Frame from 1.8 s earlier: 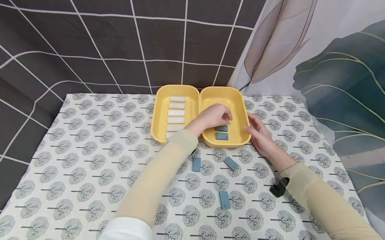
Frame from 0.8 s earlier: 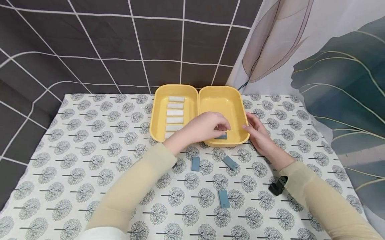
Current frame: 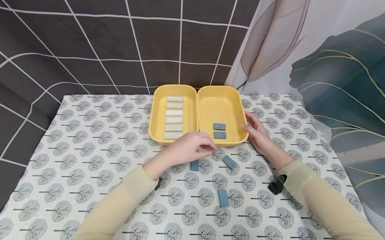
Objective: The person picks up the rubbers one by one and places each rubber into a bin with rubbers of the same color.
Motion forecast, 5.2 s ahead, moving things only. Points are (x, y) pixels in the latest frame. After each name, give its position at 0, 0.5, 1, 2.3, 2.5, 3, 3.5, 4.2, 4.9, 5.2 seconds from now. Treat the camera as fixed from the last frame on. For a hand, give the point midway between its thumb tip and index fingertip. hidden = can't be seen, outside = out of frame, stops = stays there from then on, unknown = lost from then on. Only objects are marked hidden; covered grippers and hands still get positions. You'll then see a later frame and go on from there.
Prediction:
blue rectangular rubber: (194, 164) (194, 164) (194, 164) (193, 163) (193, 165) (190, 166) (195, 158) (204, 138) (208, 117) (207, 111)
left hand: (216, 152) (208, 161) (205, 166) (199, 168) (198, 168) (194, 169) (197, 160) (207, 137) (212, 115) (211, 109)

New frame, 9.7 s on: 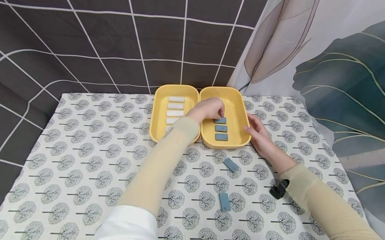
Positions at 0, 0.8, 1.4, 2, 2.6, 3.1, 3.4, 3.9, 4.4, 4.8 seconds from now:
left hand: (224, 118) (224, 118) (227, 113) (231, 114) (234, 129) (236, 154) (237, 167) (238, 183) (236, 197) (233, 202)

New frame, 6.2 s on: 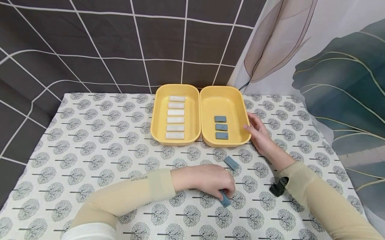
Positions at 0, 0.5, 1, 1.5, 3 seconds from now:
blue rectangular rubber: (224, 199) (224, 194) (225, 185) (225, 161) (222, 113)
left hand: (226, 201) (226, 196) (227, 186) (226, 162) (223, 112)

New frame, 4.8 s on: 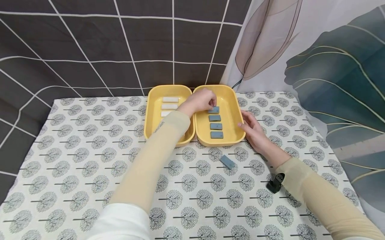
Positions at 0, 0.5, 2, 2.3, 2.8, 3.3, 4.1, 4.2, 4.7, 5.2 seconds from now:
left hand: (216, 107) (216, 108) (215, 108) (215, 108) (215, 108) (218, 105) (229, 109) (230, 110) (235, 126) (238, 140)

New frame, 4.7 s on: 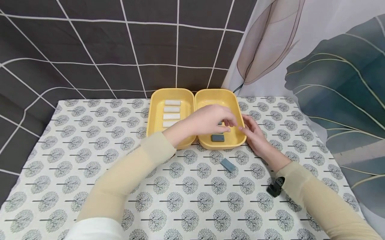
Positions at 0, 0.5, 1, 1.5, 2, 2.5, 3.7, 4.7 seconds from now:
left hand: (236, 128) (239, 143) (240, 156) (240, 168) (239, 173) (237, 170) (235, 169) (234, 172)

